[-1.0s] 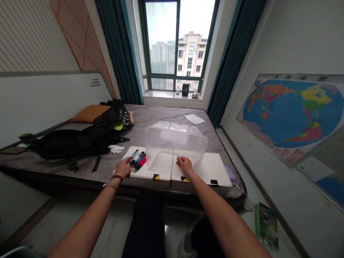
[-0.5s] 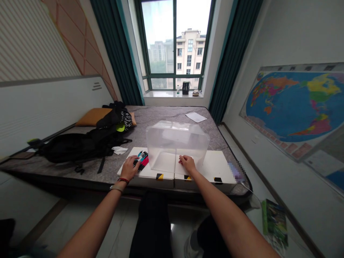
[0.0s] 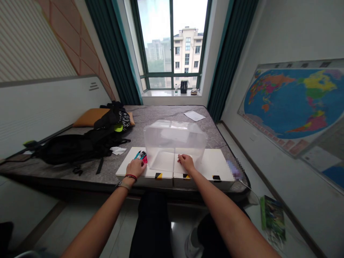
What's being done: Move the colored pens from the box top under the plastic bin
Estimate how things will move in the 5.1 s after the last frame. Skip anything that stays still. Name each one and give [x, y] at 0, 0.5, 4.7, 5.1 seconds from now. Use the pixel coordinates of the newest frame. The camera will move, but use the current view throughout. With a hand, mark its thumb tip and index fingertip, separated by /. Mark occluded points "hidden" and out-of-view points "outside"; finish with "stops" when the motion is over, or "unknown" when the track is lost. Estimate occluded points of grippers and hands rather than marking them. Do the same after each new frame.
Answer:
red pen: [144, 162] [151, 165] [174, 157] [174, 157]
left hand: [146, 163]/[143, 166] [150, 174]/[149, 170] [172, 160]/[171, 163] [172, 159]/[170, 162]

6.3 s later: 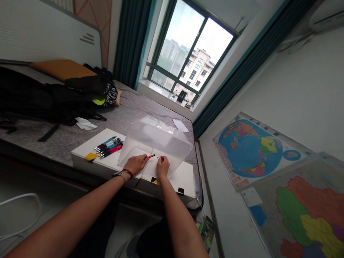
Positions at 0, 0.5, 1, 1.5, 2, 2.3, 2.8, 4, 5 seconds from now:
left hand: [149, 159]/[146, 160] [149, 161]/[150, 160] [144, 158]/[149, 157] [148, 158]/[149, 154] [150, 161]/[150, 157] [150, 162]/[150, 160] [151, 162]/[150, 159] [147, 163]/[148, 159] [151, 162]/[153, 158]
right hand: [161, 158]/[159, 158] [156, 156]/[155, 163] [154, 158]/[155, 164] [155, 158]/[153, 162] [155, 158]/[154, 166] [155, 159]/[153, 165] [155, 158]/[153, 164] [160, 159]/[159, 160] [155, 158]/[155, 165]

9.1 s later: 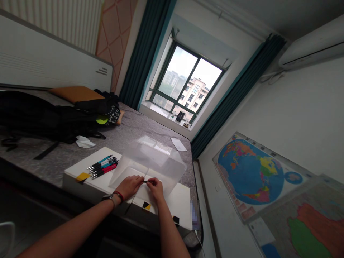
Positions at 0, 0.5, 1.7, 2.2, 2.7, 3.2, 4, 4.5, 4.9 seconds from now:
black pen tip section: hidden hidden [146, 181] [148, 181] [148, 181] [150, 181] [152, 181] [159, 182] [160, 182]
right hand: [147, 183]/[148, 181] [148, 181]/[147, 183] [148, 181]/[148, 180] [152, 178]/[151, 181] [152, 179]/[151, 182] [154, 178]/[153, 180] [156, 178]/[154, 179] [155, 186]/[156, 180] [152, 182]/[150, 182]

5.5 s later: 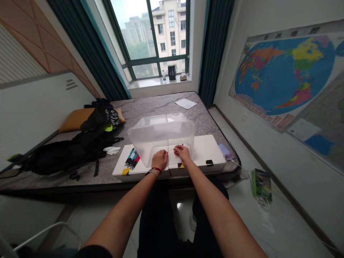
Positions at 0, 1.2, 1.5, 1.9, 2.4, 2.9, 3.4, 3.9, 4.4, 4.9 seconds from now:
left hand: [167, 153]/[167, 155] [166, 152]/[166, 155] [167, 153]/[166, 155] [167, 154]/[166, 154] [165, 155]/[167, 153] [166, 153]/[167, 150] [168, 153]/[168, 148] [168, 154]/[169, 149] [168, 154]/[167, 151] [167, 154]/[165, 147]
right hand: [174, 148]/[175, 148] [173, 150]/[172, 151] [170, 153]/[168, 151] [175, 149]/[174, 145] [175, 149]/[177, 141] [175, 149]/[176, 142] [176, 150]/[175, 143] [171, 152]/[171, 150] [175, 148]/[175, 149] [174, 150]/[174, 149]

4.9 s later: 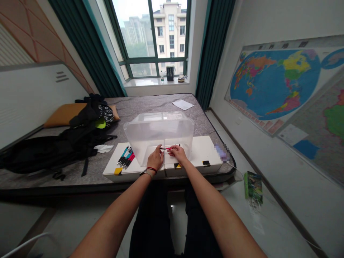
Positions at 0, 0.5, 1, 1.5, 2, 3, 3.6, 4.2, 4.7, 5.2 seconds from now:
red pen: [166, 148] [163, 149] [161, 147] [161, 148] [163, 149] [163, 149] [163, 148] [161, 148] [159, 145] [160, 150]
right hand: [170, 149]/[171, 148] [166, 154]/[165, 153] [167, 150]/[168, 149] stops

